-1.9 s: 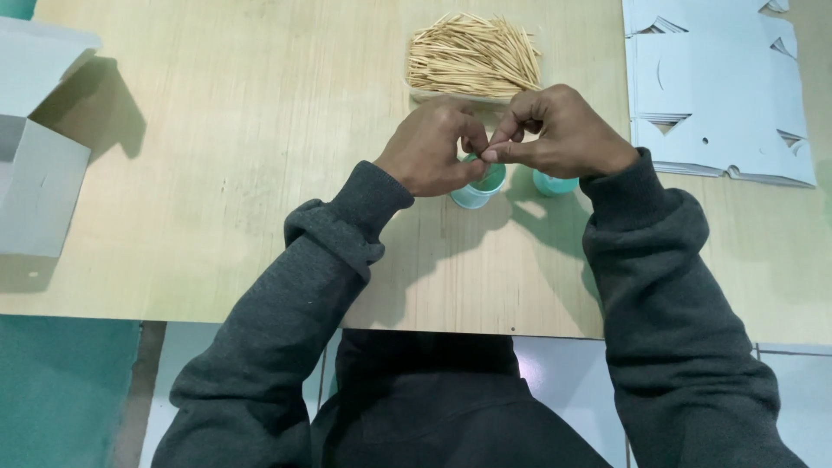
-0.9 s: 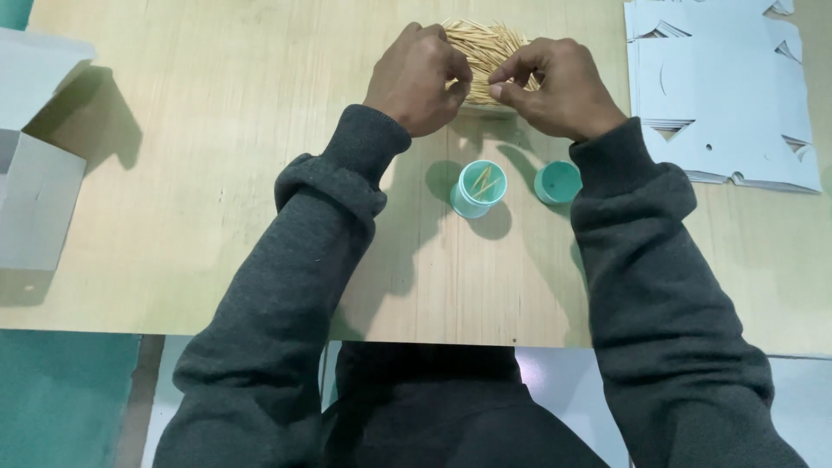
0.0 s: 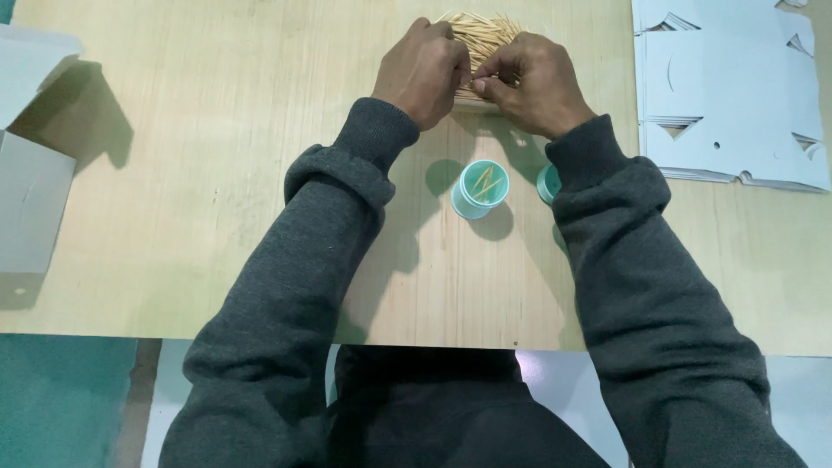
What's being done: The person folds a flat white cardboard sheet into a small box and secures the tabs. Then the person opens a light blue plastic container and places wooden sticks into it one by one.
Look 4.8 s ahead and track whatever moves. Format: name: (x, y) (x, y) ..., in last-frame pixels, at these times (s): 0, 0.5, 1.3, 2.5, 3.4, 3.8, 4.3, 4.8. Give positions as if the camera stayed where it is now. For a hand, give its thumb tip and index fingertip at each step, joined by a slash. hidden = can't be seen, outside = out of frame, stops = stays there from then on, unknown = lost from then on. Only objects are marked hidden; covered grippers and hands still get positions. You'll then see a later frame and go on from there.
thin wooden stick: hidden hidden (479, 79) (486, 176) hidden hidden hidden hidden
left hand: (459, 63)/(459, 75) (424, 60)/(435, 73) (454, 77)/(447, 83) (488, 168)/(486, 163) (454, 77)/(454, 83) (447, 73)/(452, 86) (461, 74)/(460, 78) (449, 65)/(454, 77)
right hand: (475, 82)/(482, 78) (490, 81)/(491, 60) (500, 76)/(502, 69) (490, 167)/(499, 152) (497, 88)/(503, 85) (478, 87)/(484, 85) (476, 82)/(485, 78) (475, 80)/(483, 73)

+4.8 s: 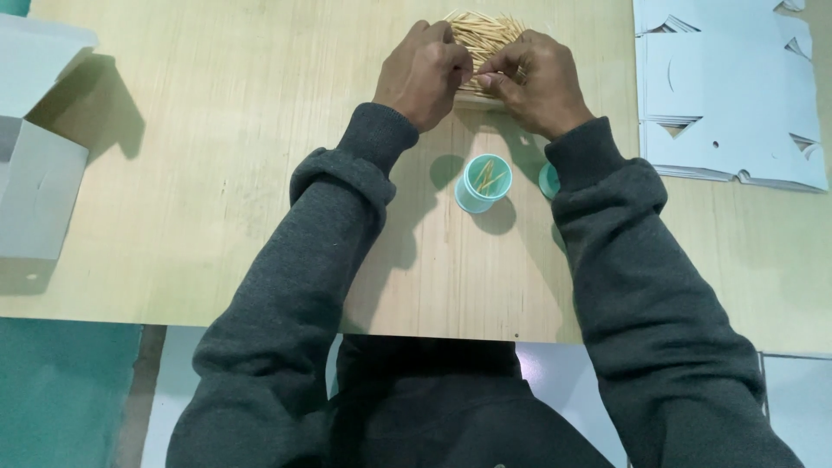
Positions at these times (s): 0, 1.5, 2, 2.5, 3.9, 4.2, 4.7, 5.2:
left hand: (455, 64)/(459, 75) (445, 54)/(447, 64) (459, 57)/(454, 47) (460, 58)/(451, 60) (470, 116)/(476, 112) (464, 72)/(458, 67) (450, 60)/(456, 66) (466, 60)/(463, 51)
right hand: (480, 78)/(487, 72) (480, 67)/(488, 61) (485, 60)/(494, 55) (501, 60)/(510, 64) (501, 97)/(510, 89) (492, 70)/(499, 67) stops

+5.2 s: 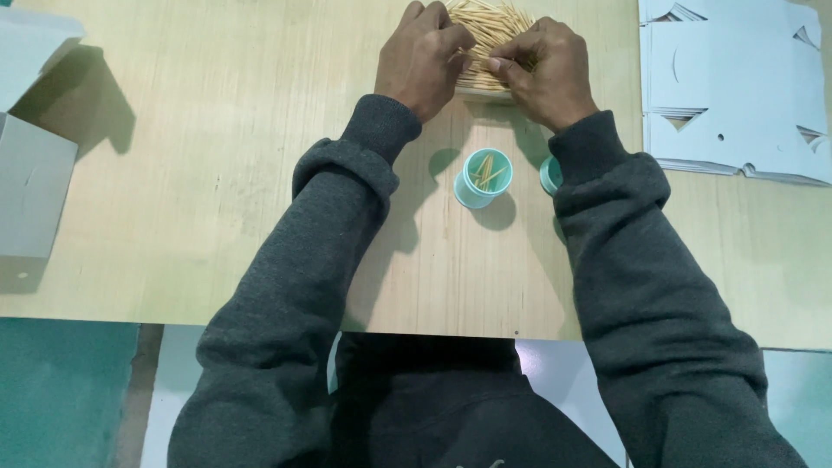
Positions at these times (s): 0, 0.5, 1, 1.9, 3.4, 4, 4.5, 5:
thin wooden stick: hidden (485, 64) (509, 67) hidden hidden hidden hidden hidden
thin wooden stick: hidden hidden hidden hidden (474, 54) (479, 52) (480, 54) (506, 114)
left hand: (465, 51)/(463, 42) (463, 52)/(454, 55) (483, 83)/(476, 84) (469, 130)/(481, 123) (443, 47)/(447, 44) (451, 48)/(445, 50) (453, 49)/(447, 51) (494, 139)/(491, 139)
right hand: (487, 60)/(498, 52) (502, 66)/(511, 57) (531, 47)/(539, 54) (502, 103)/(512, 96) (497, 57)/(506, 52) (505, 53)/(511, 54) (506, 49)/(511, 51) (516, 85)/(538, 89)

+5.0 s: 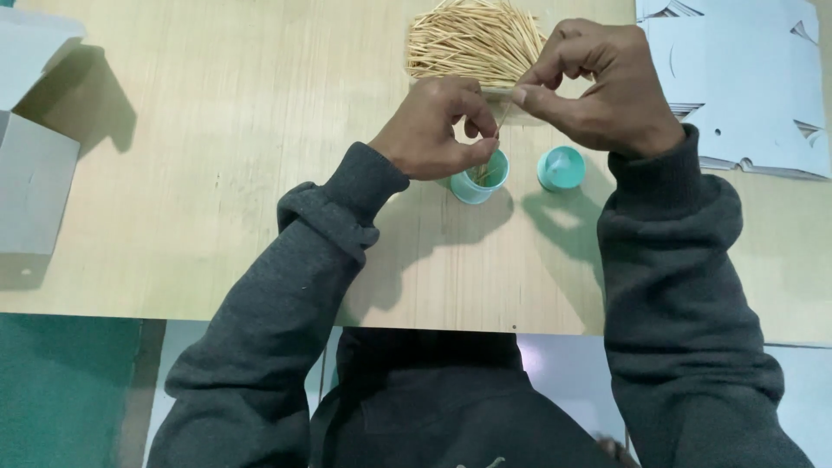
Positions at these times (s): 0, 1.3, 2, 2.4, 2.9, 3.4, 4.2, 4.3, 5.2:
thin wooden stick: hidden hidden hidden hidden (488, 64) (501, 110) hidden hidden hidden
left hand: (491, 141)/(488, 142) (458, 50)/(457, 36) (452, 48)/(452, 56) (456, 41)/(448, 49) (461, 54)/(452, 60) (491, 131)/(483, 134) (477, 142)/(480, 134) (474, 117)/(474, 114) (470, 43)/(470, 51)
right hand: (513, 88)/(534, 92) (486, 52)/(492, 47) (480, 61)/(491, 58) (483, 61)/(493, 53) (507, 66)/(518, 66) (507, 83)/(524, 83) (503, 107)/(517, 103) (503, 92)/(517, 89) (484, 56)/(486, 50)

